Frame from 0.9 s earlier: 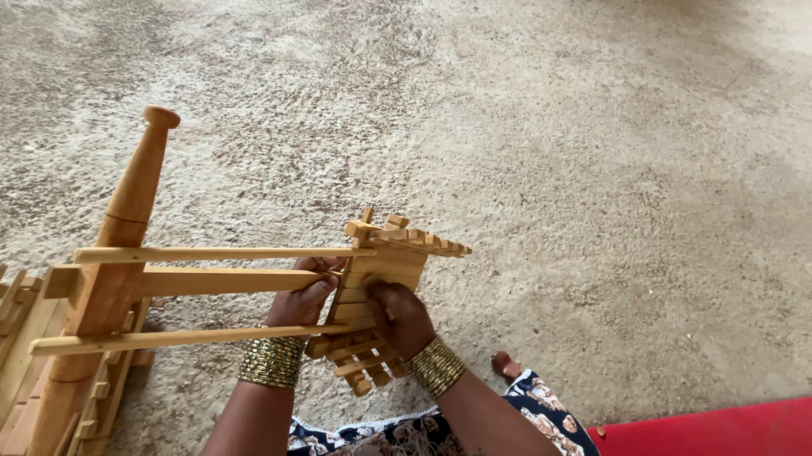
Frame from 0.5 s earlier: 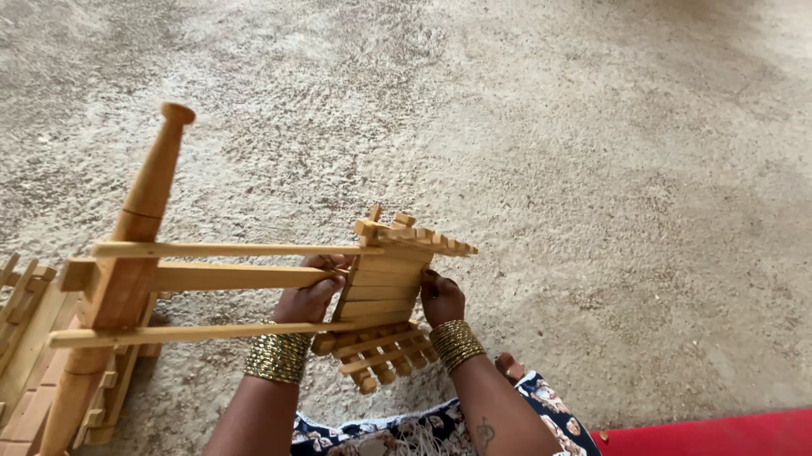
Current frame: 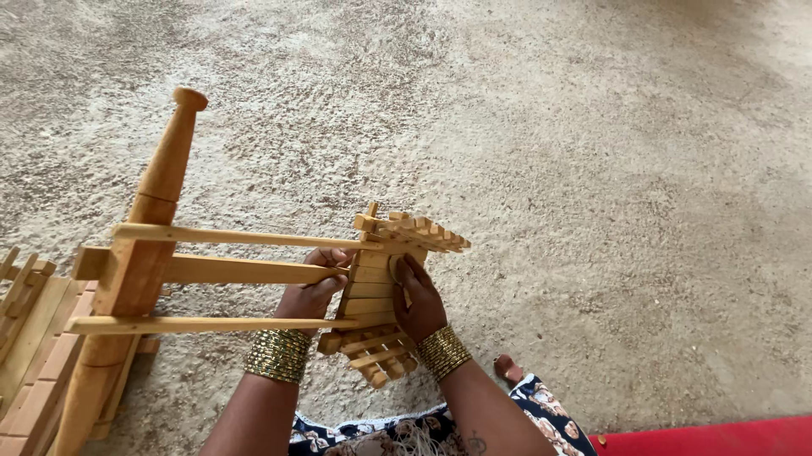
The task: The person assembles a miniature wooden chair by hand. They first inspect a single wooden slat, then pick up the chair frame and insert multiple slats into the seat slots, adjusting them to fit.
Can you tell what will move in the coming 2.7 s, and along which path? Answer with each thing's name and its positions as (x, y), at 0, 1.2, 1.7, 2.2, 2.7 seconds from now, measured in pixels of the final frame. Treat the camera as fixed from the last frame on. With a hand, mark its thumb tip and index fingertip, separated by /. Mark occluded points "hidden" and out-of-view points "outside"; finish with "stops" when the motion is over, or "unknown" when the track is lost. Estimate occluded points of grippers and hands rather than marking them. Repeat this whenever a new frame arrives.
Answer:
small piece of sandpaper: (395, 267) (397, 263) (416, 270) (420, 286) (352, 322)
right hand: (399, 284)/(400, 256) (405, 279)/(398, 265) (417, 272)/(414, 277) (416, 279)/(415, 278) (352, 331)/(345, 323)

